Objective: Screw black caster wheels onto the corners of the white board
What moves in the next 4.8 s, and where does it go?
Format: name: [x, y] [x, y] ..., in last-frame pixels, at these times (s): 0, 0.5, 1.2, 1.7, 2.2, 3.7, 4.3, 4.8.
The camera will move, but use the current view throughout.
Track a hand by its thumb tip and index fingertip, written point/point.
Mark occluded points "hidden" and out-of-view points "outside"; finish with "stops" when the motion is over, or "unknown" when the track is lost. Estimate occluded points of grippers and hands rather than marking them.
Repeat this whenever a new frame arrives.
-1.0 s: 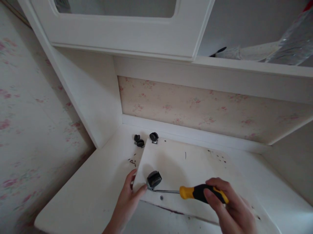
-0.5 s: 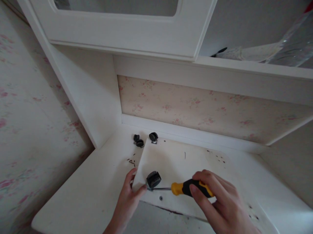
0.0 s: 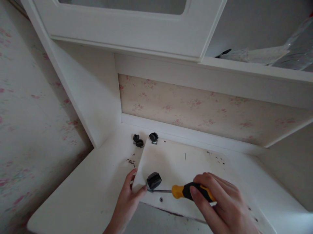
yellow and black screwdriver: [183, 191] [164, 180] [167, 176] [167, 177] [170, 185] [172, 183] [171, 186] [169, 188]
right hand: [196, 189]/[196, 191] [168, 180]/[172, 179] [166, 183]/[173, 169] [169, 186]/[174, 171] [173, 188]/[182, 185] [176, 191]/[184, 182] [176, 201]/[181, 186] [174, 199]/[182, 189]

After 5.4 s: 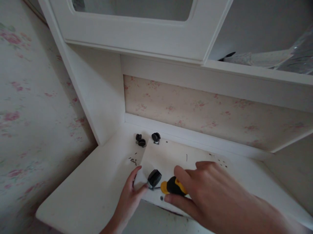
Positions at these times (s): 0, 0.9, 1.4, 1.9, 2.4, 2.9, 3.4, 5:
yellow and black screwdriver: [168, 187] [172, 189] [171, 190] [172, 193] [172, 186] [181, 172] [181, 175] hidden
small dark screw: hidden hidden hidden hidden [136, 157] [142, 160] [146, 161] hidden
left hand: [146, 183]/[140, 167] [139, 171]/[137, 165] [136, 153]/[135, 152] [139, 153]/[138, 150] [138, 157]/[140, 156] [139, 160]/[138, 157] [137, 162]/[139, 158] [132, 168]/[131, 164]
right hand: [172, 198]/[179, 187] [176, 203]/[179, 186] [169, 205]/[184, 193] [186, 210]/[180, 198] [170, 191]/[185, 187] [193, 176]/[194, 173] [191, 179]/[191, 175] unknown

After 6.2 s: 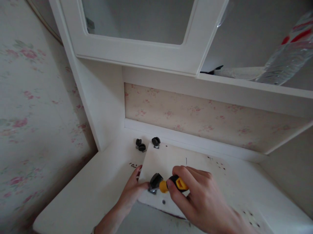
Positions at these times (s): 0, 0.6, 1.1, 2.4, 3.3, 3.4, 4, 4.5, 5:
yellow and black screwdriver: [168, 185] [161, 179] [157, 175] [155, 168] [156, 174] [156, 173] [156, 176] [154, 178] [154, 171]
right hand: [172, 181]/[173, 183] [161, 180]/[167, 175] [152, 166]/[158, 162] [149, 171]/[152, 161] [154, 169]/[159, 161] [154, 166]/[161, 160] [154, 173]/[161, 163] [152, 180]/[151, 176] [151, 178]/[154, 166]

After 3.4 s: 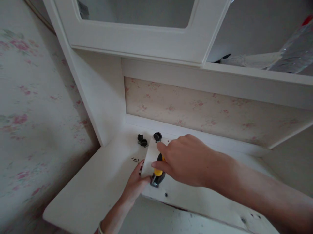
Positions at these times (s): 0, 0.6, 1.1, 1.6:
right hand: [156, 162]/[163, 155] [156, 168]/[164, 158] [155, 175]/[154, 171] [154, 174]/[157, 161]

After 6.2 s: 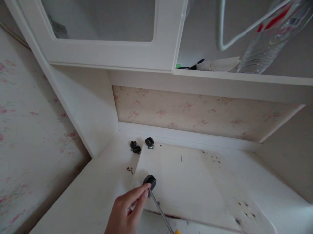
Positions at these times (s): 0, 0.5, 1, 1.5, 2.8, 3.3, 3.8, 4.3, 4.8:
yellow and black screwdriver: hidden hidden hidden [194, 189] [163, 167] [152, 165] [154, 166] [156, 164] [158, 166]
black caster wheel: [150, 182] [150, 182] [150, 182] [146, 183] [143, 182] [142, 183] [144, 190] stops
small dark screw: [149, 189] [152, 184] [155, 179] [158, 174] [145, 186] [143, 183] [145, 187] hidden hidden
left hand: [147, 193]/[151, 185] [141, 187]/[142, 174] [138, 190]/[132, 179] [141, 190]/[134, 179] [141, 191]/[134, 179] [141, 189]/[135, 178] [132, 178]/[129, 173] [158, 169]/[159, 159] [160, 174]/[160, 160]

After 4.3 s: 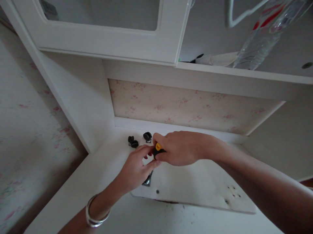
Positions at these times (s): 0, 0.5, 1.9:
right hand: [154, 153]/[158, 147] [157, 149]/[166, 147] [154, 154]/[161, 149]

